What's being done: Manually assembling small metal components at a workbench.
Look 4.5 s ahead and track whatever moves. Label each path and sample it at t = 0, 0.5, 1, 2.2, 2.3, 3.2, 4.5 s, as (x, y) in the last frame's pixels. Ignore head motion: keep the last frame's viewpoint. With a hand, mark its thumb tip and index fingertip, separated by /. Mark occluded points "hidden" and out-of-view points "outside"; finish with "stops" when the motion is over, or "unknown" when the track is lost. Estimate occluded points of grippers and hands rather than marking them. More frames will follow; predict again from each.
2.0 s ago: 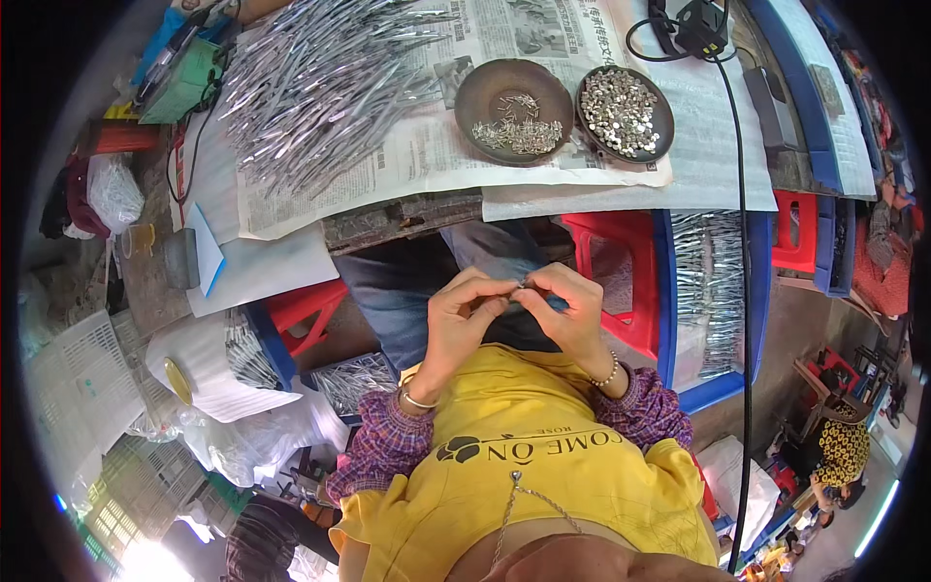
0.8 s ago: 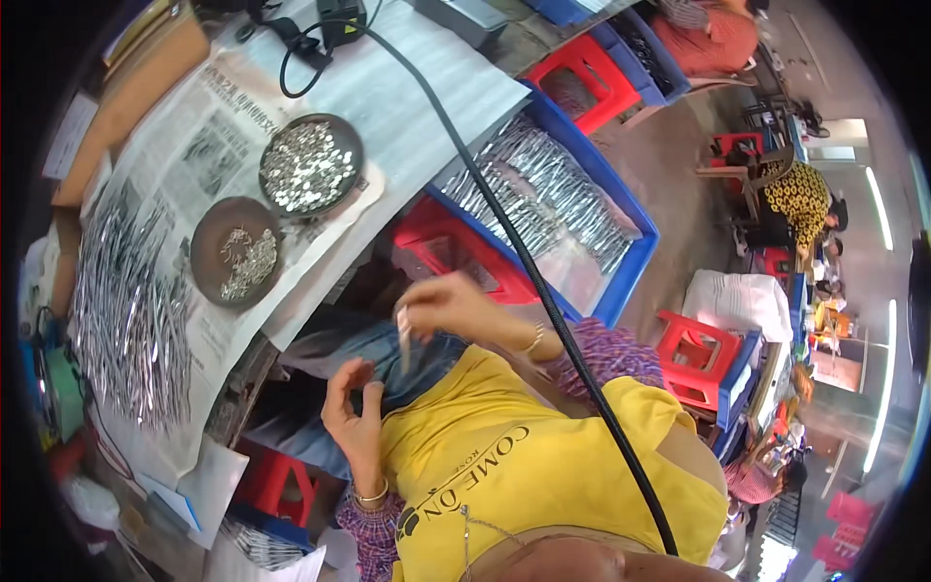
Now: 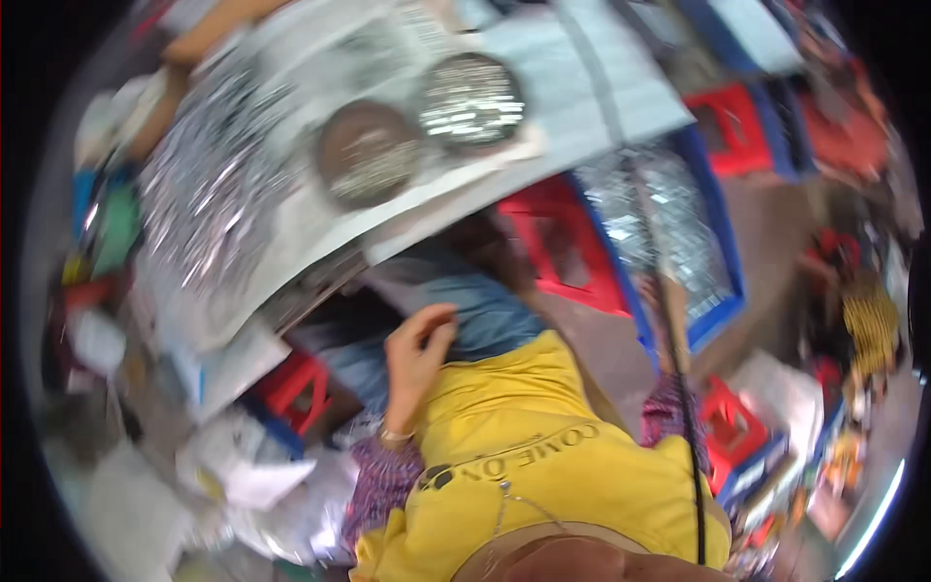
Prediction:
left hand: (448, 326)/(449, 312) (436, 327)/(437, 313) (441, 325)/(443, 310) (428, 324)/(431, 308) (415, 326)/(417, 310) (251, 285)/(250, 284) (381, 168)/(382, 160)
right hand: (661, 275)/(653, 275) (639, 276)/(650, 262) (654, 277)/(670, 254) (669, 284)/(681, 265) (667, 281)/(681, 262) (568, 278)/(558, 260) (490, 274)/(468, 270)

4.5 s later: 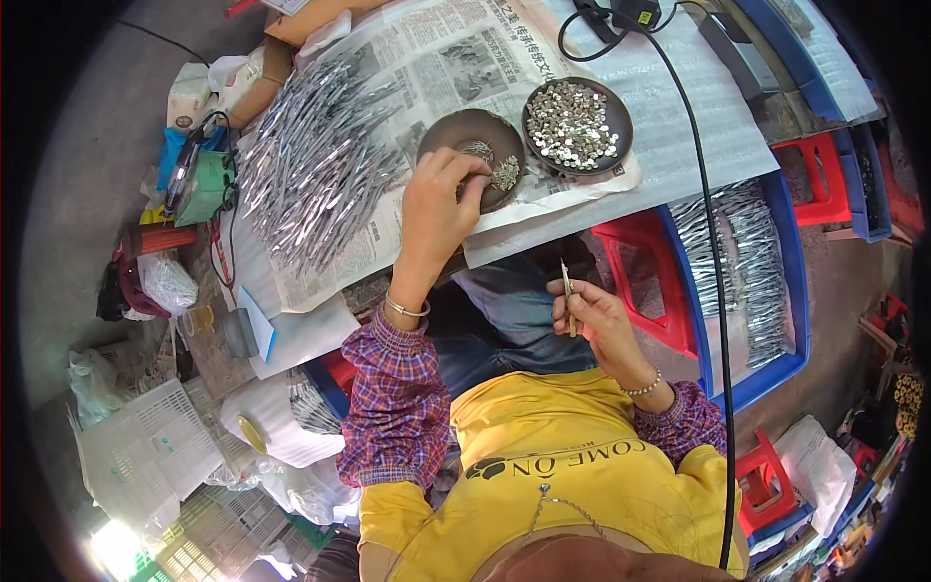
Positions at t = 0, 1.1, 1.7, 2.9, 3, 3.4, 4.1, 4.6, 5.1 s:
slim metal tweezers: (569, 300) (557, 302) (546, 295) (545, 298) (545, 299) (551, 319) (546, 321) (543, 322) (515, 312)
left hand: (480, 180)/(482, 173) (491, 245)/(489, 239) (532, 291)/(531, 285) (530, 294)/(528, 290) (530, 294)/(528, 289) (533, 301)/(532, 289) (533, 308)/(532, 296) (529, 308)/(528, 299) (510, 302)/(508, 296)
right hand: (571, 295)/(551, 289) (562, 301)/(542, 286) (553, 315)/(543, 289) (553, 317)/(549, 291) (552, 319)/(548, 291) (554, 327)/(537, 306) (550, 333)/(533, 314) (548, 333)/(532, 317) (576, 286)/(572, 263)

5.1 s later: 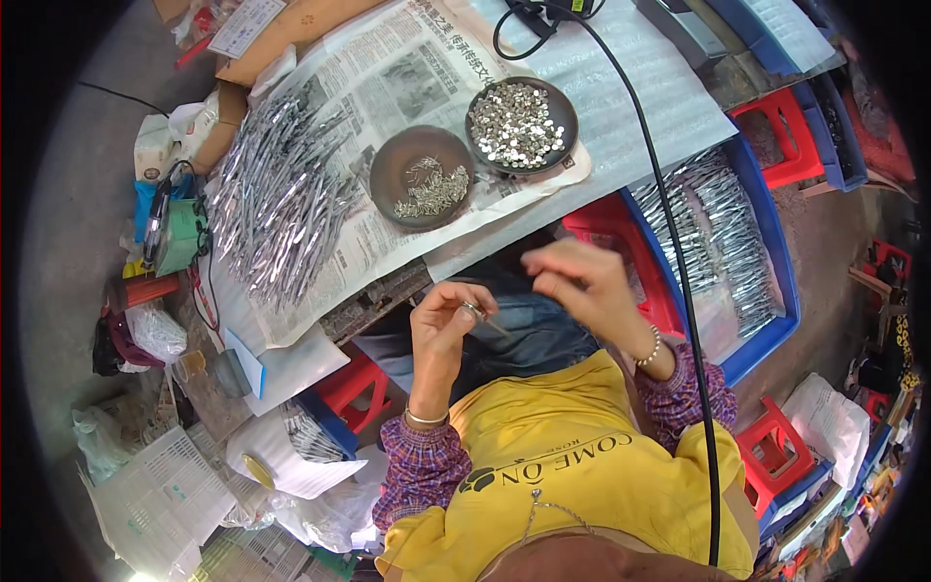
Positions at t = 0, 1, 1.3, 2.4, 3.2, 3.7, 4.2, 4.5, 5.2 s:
slim metal tweezers: (484, 319) (480, 292) (493, 297) (506, 296) (511, 298) (520, 298) (521, 295) (438, 315) (293, 377)
left hand: (477, 310)/(476, 304) (483, 301)/(477, 288) (490, 310)/(487, 292) (500, 312)/(501, 296) (506, 311)/(507, 296) (515, 311)/(518, 296) (516, 309)/(518, 294) (430, 324)/(433, 313) (296, 370)/(293, 373)
right hand: (542, 284)/(534, 262) (558, 203)/(553, 190) (520, 299)/(516, 288) (515, 297)/(511, 280) (522, 291)/(518, 286) (528, 284)/(526, 275) (529, 293)/(531, 293) (525, 296)/(523, 298) (521, 315)/(518, 316)

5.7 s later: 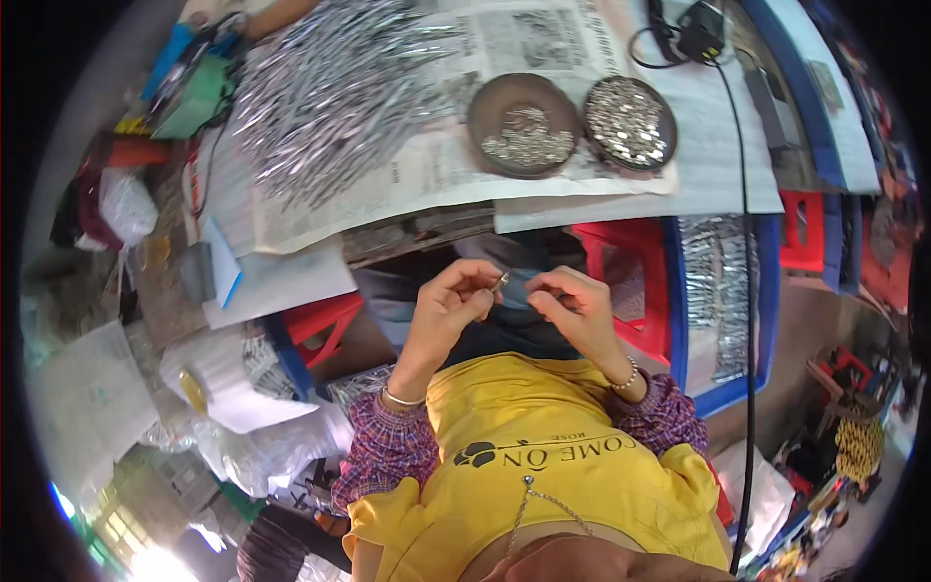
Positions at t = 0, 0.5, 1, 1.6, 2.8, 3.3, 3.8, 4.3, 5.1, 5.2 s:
slim metal tweezers: (499, 284) (538, 294) (537, 294) (535, 300) hidden hidden hidden hidden hidden hidden
slim metal tweezers: hidden hidden hidden hidden hidden hidden hidden (355, 162) (588, 283) (592, 279)
left hand: (490, 296)/(493, 272) (528, 306)/(536, 289) (531, 305)/(535, 289) (525, 311)/(529, 291) (529, 305)/(536, 289) (370, 170)/(362, 147) (374, 142)/(375, 138) (380, 148)/(384, 139) (481, 170)/(516, 154) (488, 152)/(509, 137)
right hand: (537, 297)/(535, 287) (547, 295)/(550, 289) (547, 291)/(543, 309) (547, 308)/(542, 295) (720, 322)/(716, 316) (595, 325)/(589, 317) (563, 331)/(558, 322) (565, 320)/(557, 309) (601, 277)/(581, 271) (599, 277)/(580, 271)

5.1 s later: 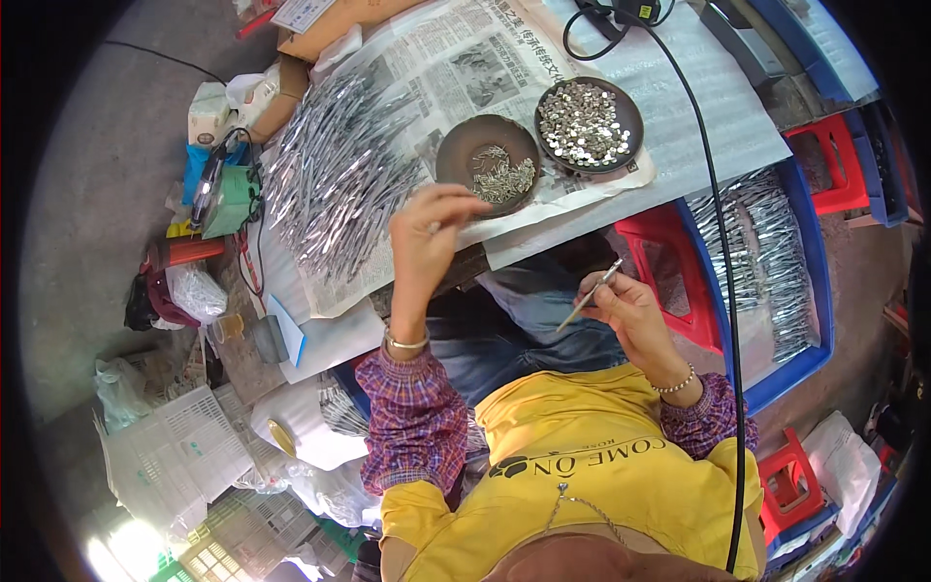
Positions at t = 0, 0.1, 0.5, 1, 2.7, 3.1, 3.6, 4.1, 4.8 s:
slim metal tweezers: (589, 295) (593, 291) (593, 294) (592, 296) (565, 297) (567, 310) (569, 314) (563, 310) (527, 293)
left hand: (460, 220)/(483, 197) (463, 201)/(474, 183) (488, 186)/(488, 180) (475, 190)/(475, 179) (552, 300)/(543, 284) (557, 306)/(544, 285) (556, 308)/(541, 288) (551, 306)/(550, 293) (527, 298)/(527, 290)
right hand: (598, 287)/(582, 285) (598, 287)/(582, 286) (592, 296)/(577, 287) (599, 288)/(577, 283) (578, 315)/(573, 296) (577, 322)/(568, 315) (575, 324)/(566, 318) (573, 318)/(564, 306) (612, 157)/(611, 143)

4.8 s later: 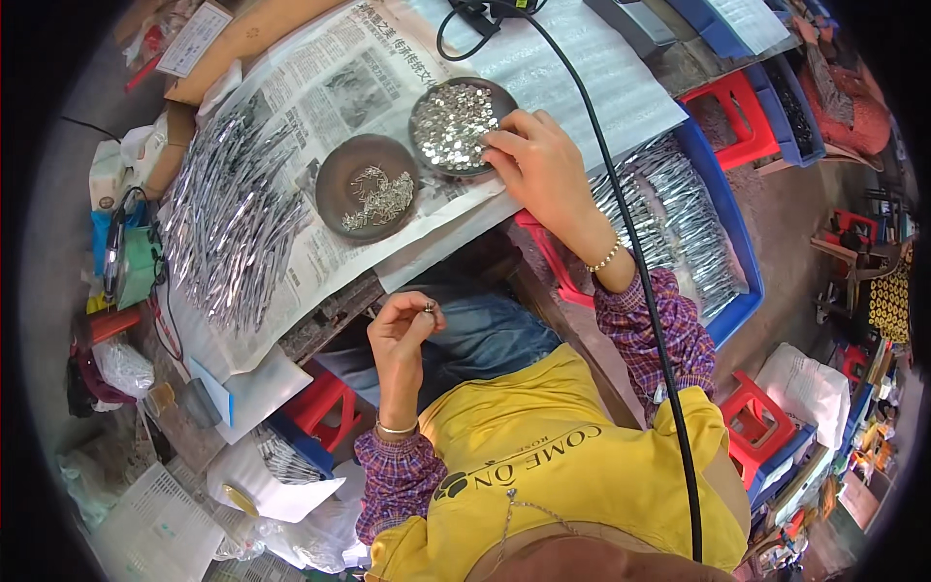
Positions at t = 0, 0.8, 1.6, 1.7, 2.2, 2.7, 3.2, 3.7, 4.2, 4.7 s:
slim metal tweezers: (429, 308) (438, 308) (444, 297) (445, 297) (463, 298) (464, 299) (475, 296) stops
left hand: (430, 313)/(429, 305) (438, 312)/(437, 304) (444, 302)/(439, 293) (445, 303)/(440, 293) (459, 314)/(457, 296) (463, 313)/(461, 295) (468, 309)/(467, 290) stops
right hand: (494, 154)/(492, 140) (510, 159)/(503, 141) (511, 231)/(505, 226) (505, 244)/(499, 237) (476, 298)/(472, 285) (477, 297)/(477, 279) (483, 291)/(478, 279) (482, 286)/(476, 285) (481, 294)/(481, 289) (480, 294)/(477, 288)

